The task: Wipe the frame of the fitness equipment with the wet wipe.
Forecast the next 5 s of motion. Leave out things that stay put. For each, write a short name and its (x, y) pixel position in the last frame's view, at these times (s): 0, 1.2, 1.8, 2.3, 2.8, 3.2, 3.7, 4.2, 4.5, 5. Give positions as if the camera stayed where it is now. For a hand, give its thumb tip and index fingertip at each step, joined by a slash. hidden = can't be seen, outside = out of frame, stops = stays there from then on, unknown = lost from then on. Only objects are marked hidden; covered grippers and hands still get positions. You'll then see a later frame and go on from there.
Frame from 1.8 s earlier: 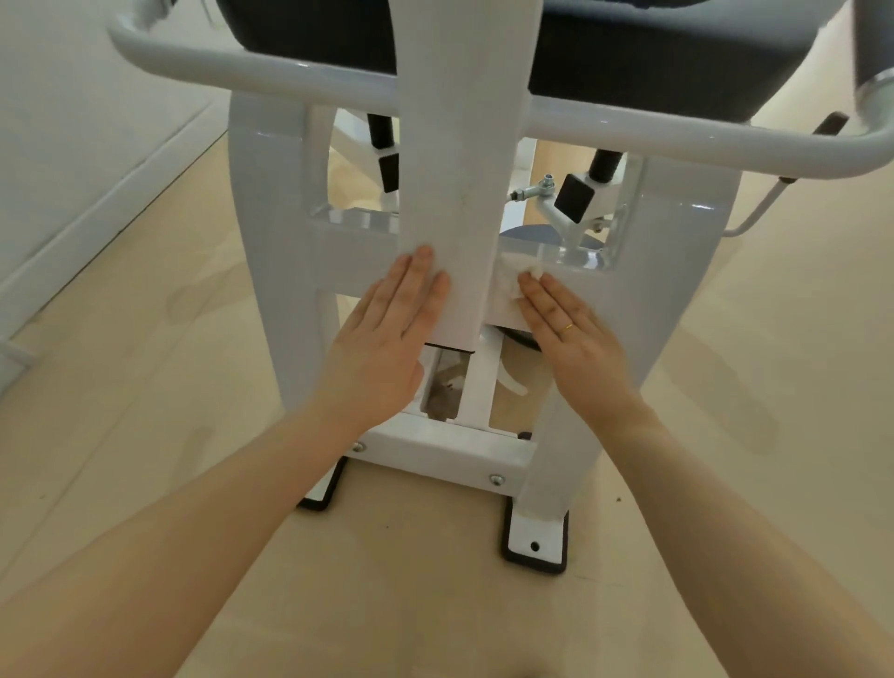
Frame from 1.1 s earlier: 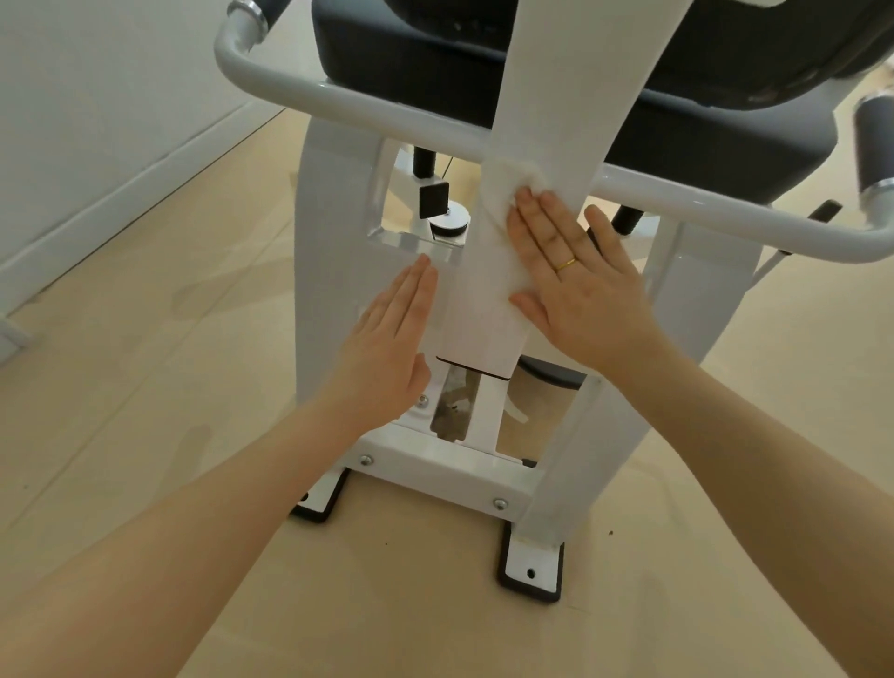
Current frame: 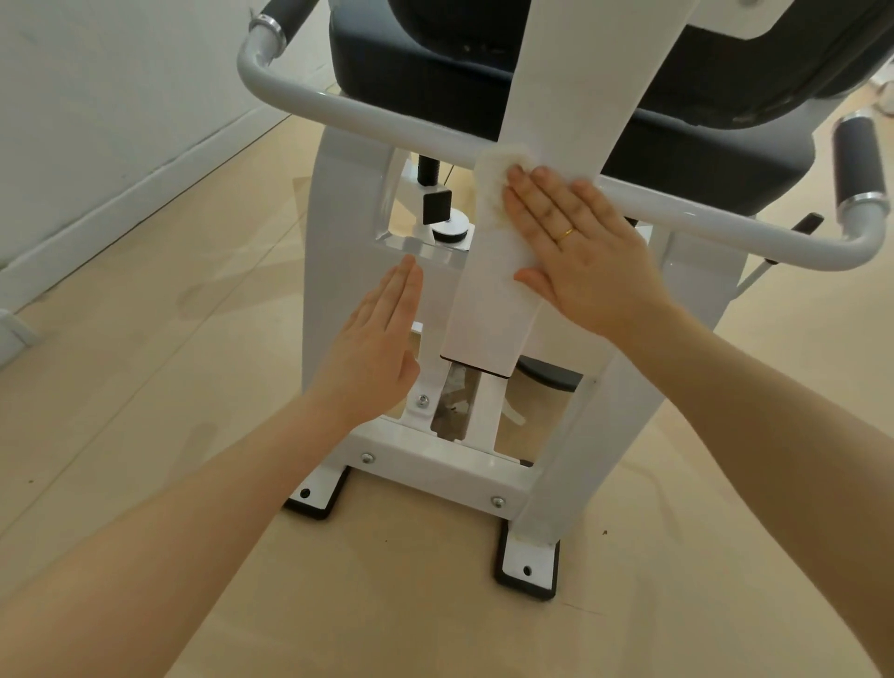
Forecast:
stained white wet wipe: (500, 179) (477, 325) (514, 92) (484, 189) outside hidden hidden hidden hidden hidden
left hand: (402, 346)/(407, 263) (428, 373)/(437, 318) (437, 255)/(450, 177) (452, 233)/(469, 159) outside unknown
right hand: (517, 260)/(516, 182) (517, 357)/(489, 324) (553, 173)/(547, 86) (515, 268)/(500, 192) outside unknown

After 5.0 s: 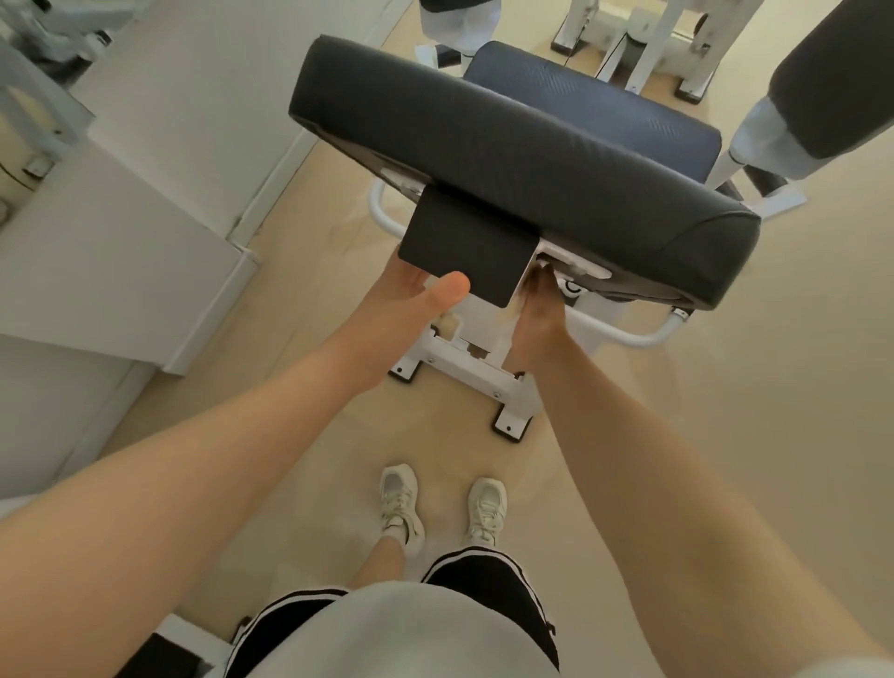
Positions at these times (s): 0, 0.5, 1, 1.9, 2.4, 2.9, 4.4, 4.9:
stained white wet wipe: (519, 301) (499, 314) (388, 322) (429, 250) (534, 356) (645, 443) (557, 349) (516, 311)
left hand: (460, 282)/(461, 240) (482, 281)/(471, 235) (322, 313)/(342, 275) (350, 302)/(378, 269) (421, 305)/(431, 226) (485, 343)/(442, 292) (538, 356)/(528, 327) (493, 351)/(481, 322)
right hand: (537, 270)/(529, 266) (508, 323)/(528, 278) (419, 370)/(398, 321) (447, 327)/(438, 277) (553, 358)/(521, 348) (639, 436)/(649, 446) (581, 369)/(568, 351) (523, 336)/(513, 307)

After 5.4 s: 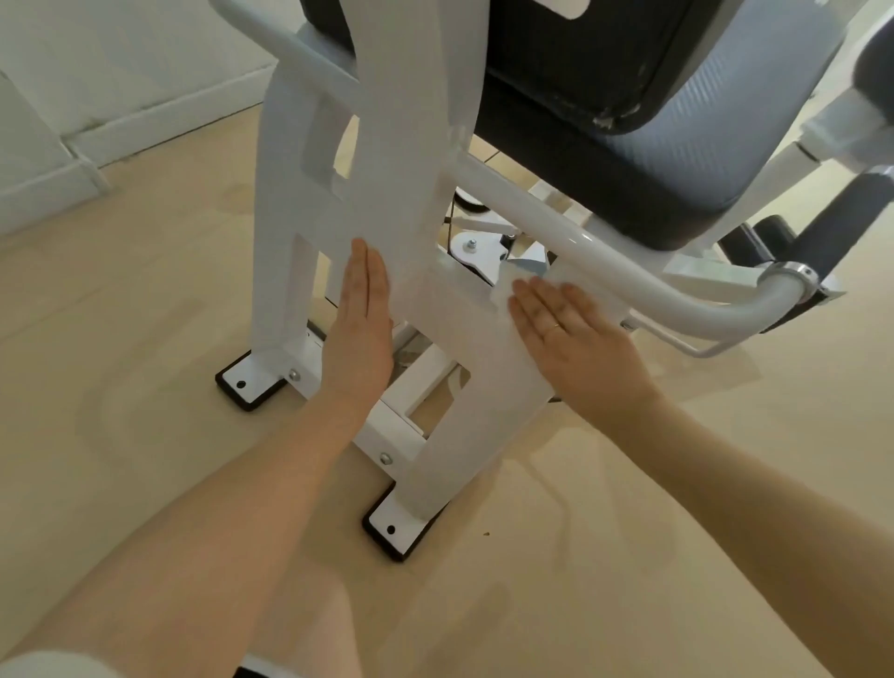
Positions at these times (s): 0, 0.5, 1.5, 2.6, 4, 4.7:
stained white wet wipe: (513, 287) (496, 370) (414, 506) (392, 495) (459, 422) (434, 449)
left hand: (378, 323)/(370, 250) (417, 363)/(422, 283) (377, 501)/(393, 469) (370, 544)/(384, 507) (395, 499)/(409, 445) (412, 457)/(417, 407)
right hand: (560, 339)/(530, 297) (530, 418)/(516, 369) (433, 536)/(411, 505) (419, 527)/(393, 498) (483, 459)/(470, 418) (474, 492)/(441, 462)

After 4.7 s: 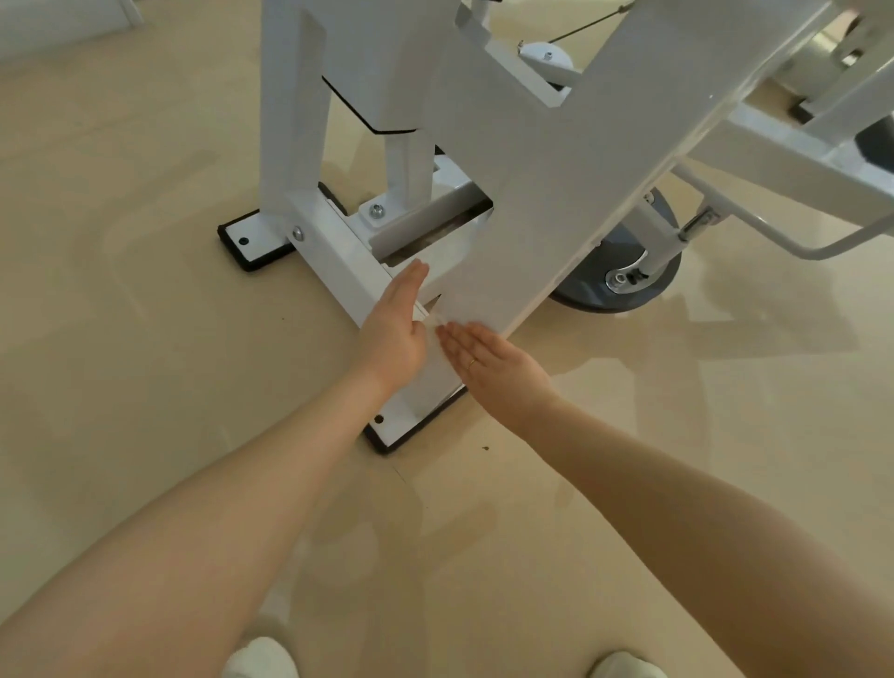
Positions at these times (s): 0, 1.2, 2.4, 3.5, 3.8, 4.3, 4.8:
stained white wet wipe: (439, 327) (595, 335) (724, 121) (510, 337) (489, 355) (479, 368) (463, 384)
left hand: (406, 317)/(422, 259) (595, 346)/(614, 344) (580, 248)/(653, 87) (449, 354)/(495, 299) (411, 392)/(449, 321) (403, 414)/(439, 360) (399, 412)/(439, 351)
right hand: (478, 386)/(443, 344) (608, 316)/(576, 318) (636, 174)/(715, 117) (473, 402)/(495, 319) (456, 421)/(479, 340) (460, 421)/(467, 352) (438, 410)/(454, 364)

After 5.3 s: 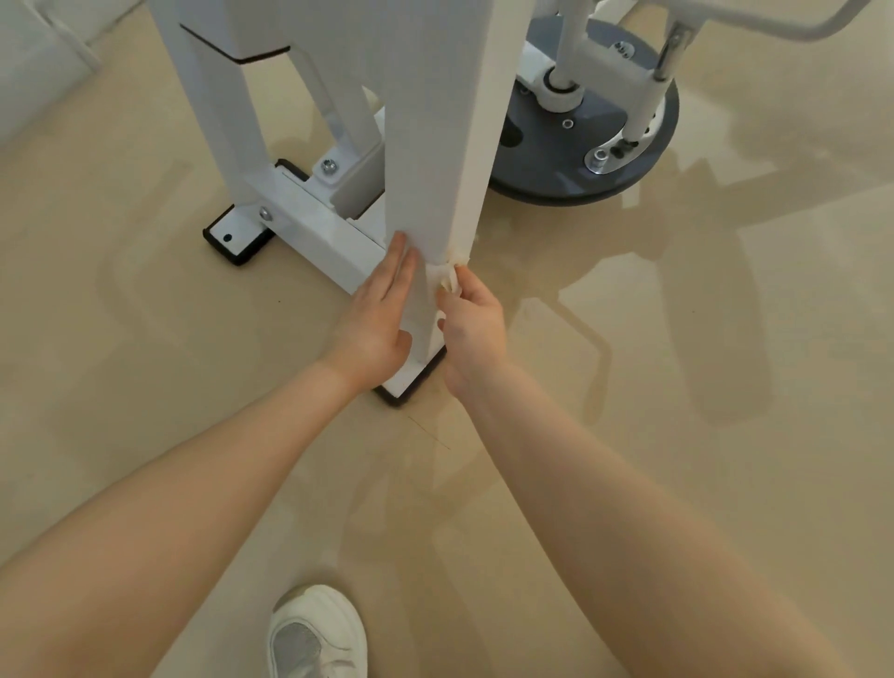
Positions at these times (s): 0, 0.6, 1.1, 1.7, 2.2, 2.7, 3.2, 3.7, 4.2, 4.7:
stained white wet wipe: (444, 278) (441, 284) (471, 294) (458, 227) (534, 220) (608, 122) outside outside hidden outside
left hand: (392, 325)/(409, 243) (393, 321)/(415, 245) (386, 314)/(408, 242) (381, 312)/(407, 245) (457, 209)/(486, 196) (607, 157)/(600, 101) (695, 6)/outside unknown
right hand: (432, 296)/(431, 262) (443, 300)/(428, 287) (460, 304)/(450, 303) (449, 241)/(438, 236) (551, 230)/(550, 213) (659, 79)/(664, 52) outside outside unknown

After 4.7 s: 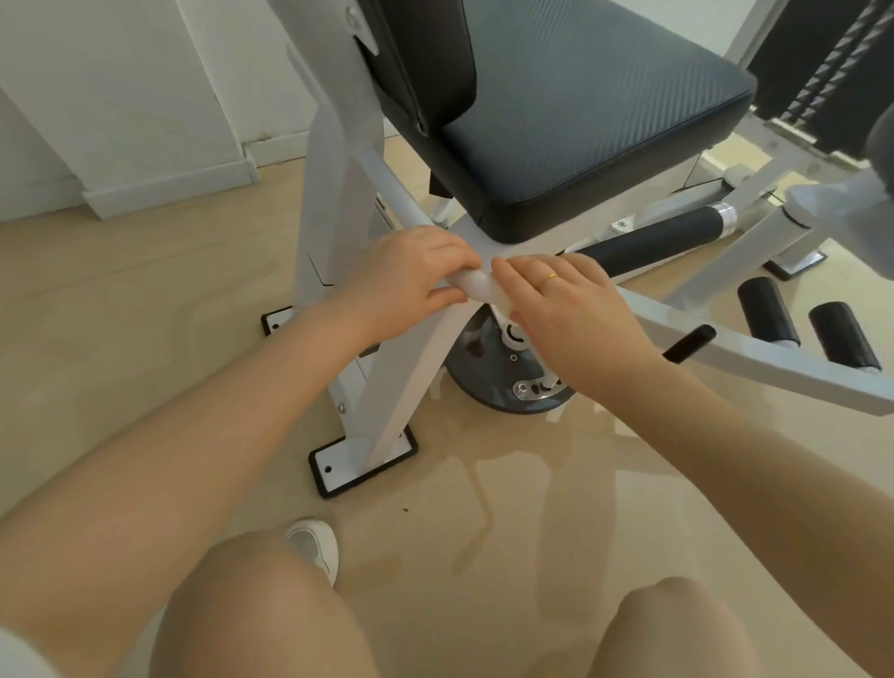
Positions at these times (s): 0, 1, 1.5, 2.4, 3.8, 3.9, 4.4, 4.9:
stained white wet wipe: (489, 284) (490, 297) (480, 296) (486, 297) hidden hidden (404, 217) (391, 199)
left hand: (463, 289)/(472, 260) (463, 290)/(458, 249) (464, 290)/(461, 250) (419, 227)/(443, 206) (408, 236)/(427, 212) (404, 227)/(416, 200) (391, 223)/(400, 200) (300, 123)/(330, 102)
right hand: (521, 315)/(510, 266) (511, 277)/(504, 272) (504, 288)/(502, 285) (481, 276)/(484, 259) (424, 280)/(431, 268) (431, 253)/(437, 242) (413, 245)/(430, 218) (397, 225)/(415, 203)

